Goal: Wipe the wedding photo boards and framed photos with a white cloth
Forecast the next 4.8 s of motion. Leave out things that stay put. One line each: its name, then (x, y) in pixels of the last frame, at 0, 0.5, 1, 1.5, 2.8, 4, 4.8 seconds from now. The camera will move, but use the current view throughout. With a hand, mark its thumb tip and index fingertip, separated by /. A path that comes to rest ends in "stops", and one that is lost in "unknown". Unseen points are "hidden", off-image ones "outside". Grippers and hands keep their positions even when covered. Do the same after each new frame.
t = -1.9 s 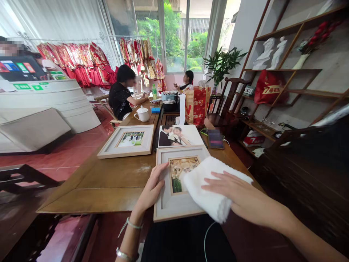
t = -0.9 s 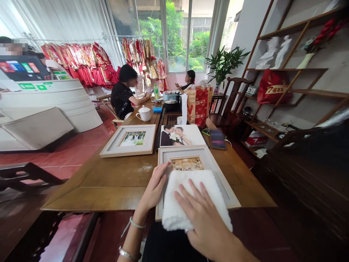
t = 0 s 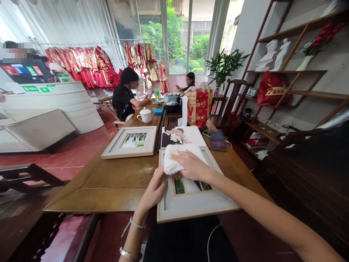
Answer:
white cloth: (182, 157) (196, 155) (217, 206) (206, 158) (198, 176) (183, 202) (183, 157)
left hand: (167, 180)/(172, 174) (166, 180)/(172, 179) (167, 179)/(173, 178) (166, 180)/(173, 179) (166, 177)/(171, 164) (160, 172)/(168, 163) (167, 184)/(171, 166)
right hand: (184, 169)/(170, 158) (198, 165)/(184, 157) (239, 233)/(200, 210) (214, 173)/(196, 158) (210, 197)/(182, 179) (190, 224)/(160, 209) (194, 169)/(172, 158)

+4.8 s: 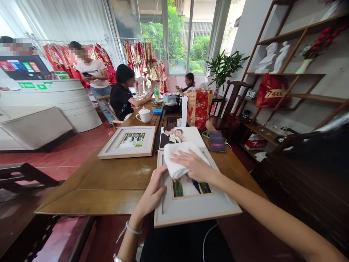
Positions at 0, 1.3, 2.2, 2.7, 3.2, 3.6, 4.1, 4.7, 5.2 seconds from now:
white cloth: (183, 158) (202, 209) (209, 158) (216, 182) (204, 160) (233, 210) (207, 202) (209, 153) (203, 192)
right hand: (193, 171)/(171, 160) (212, 226)/(182, 216) (212, 174)/(197, 161) (235, 201)/(206, 182) (206, 175)/(189, 161) (252, 225)/(221, 207) (223, 226)/(191, 202) (215, 167)/(200, 151) (221, 212)/(191, 196)

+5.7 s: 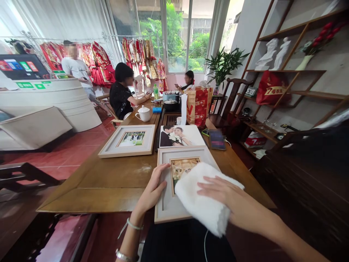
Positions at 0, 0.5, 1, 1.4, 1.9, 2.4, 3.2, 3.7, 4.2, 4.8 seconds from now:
white cloth: (207, 195) (195, 158) (221, 191) (189, 180) (211, 207) (184, 212) (197, 158) (178, 154) (185, 171) (218, 189)
left hand: (165, 182)/(171, 166) (165, 180)/(170, 166) (164, 177)/(170, 165) (162, 174)/(167, 162) (167, 178)/(168, 162) (157, 172)/(167, 163) (164, 184)/(170, 166) (164, 184)/(173, 177) (161, 174)/(166, 162) (164, 180)/(170, 166)
right hand: (221, 206)/(197, 195) (202, 174)/(185, 161) (238, 201)/(208, 192) (199, 199)/(176, 181) (229, 229)/(190, 216) (183, 232)/(162, 225) (205, 164)/(187, 157) (187, 163)/(171, 161) (193, 181)/(177, 176) (228, 205)/(198, 196)

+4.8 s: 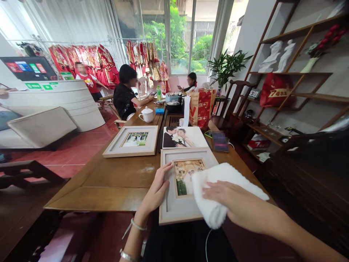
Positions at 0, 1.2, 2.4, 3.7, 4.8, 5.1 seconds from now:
white cloth: (222, 191) (215, 196) (216, 178) (208, 152) (188, 202) (220, 213)
left hand: (168, 180)/(174, 167) (168, 180)/(175, 168) (168, 180)/(176, 170) (168, 180)/(176, 170) (161, 171)/(170, 164) (172, 180)/(172, 164)
right hand: (232, 207)/(202, 197) (236, 215)/(202, 201) (234, 196)/(207, 180) (212, 165)/(196, 150) (194, 224)/(167, 209) (237, 238)/(197, 223)

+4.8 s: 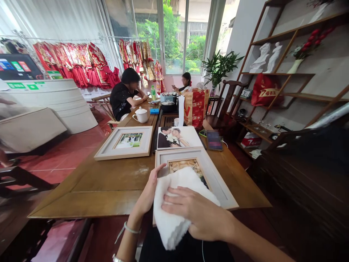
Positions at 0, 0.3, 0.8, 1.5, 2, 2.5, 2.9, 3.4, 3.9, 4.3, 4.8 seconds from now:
white cloth: (181, 202) (212, 211) (208, 159) (185, 158) (181, 184) (200, 189) (206, 155) (217, 217) (184, 167) (211, 199) (234, 191)
framed wedding photo with golden backdrop: (187, 178) (186, 178) (187, 178) (187, 178) (187, 179) (186, 179) (188, 178) (185, 179) (185, 178) (184, 178) (171, 183)
left hand: (155, 173)/(164, 165) (166, 182)/(166, 165) (163, 184)/(168, 168) (163, 181)/(169, 175) (158, 174)/(161, 162) (162, 180)/(167, 166) (162, 181)/(168, 167) (162, 181)/(168, 167) (161, 176)/(165, 165) (163, 177)/(151, 163) (142, 185)/(131, 175)
right hand: (188, 224)/(160, 211) (229, 235)/(190, 223) (210, 170)/(192, 159) (189, 169)/(171, 161) (184, 206)/(157, 188) (222, 206)/(190, 192) (211, 168)/(198, 153) (246, 230)/(212, 218) (197, 183)/(181, 168) (229, 206)/(207, 197) (243, 204)/(231, 192)

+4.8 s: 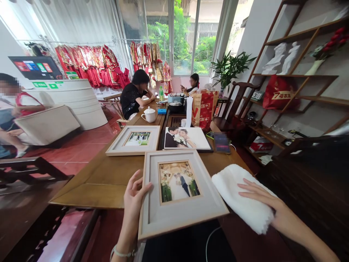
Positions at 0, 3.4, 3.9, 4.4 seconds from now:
white cloth: (243, 195) (251, 197) (242, 196) (257, 193)
framed wedding photo with golden backdrop: (179, 182) hidden (135, 141) (135, 141)
framed wedding photo with green garden: (138, 139) hidden (173, 181) (189, 187)
right hand: (252, 209)/(239, 196) (200, 180)/(198, 164) (247, 209)/(231, 195) (273, 186)/(243, 184)

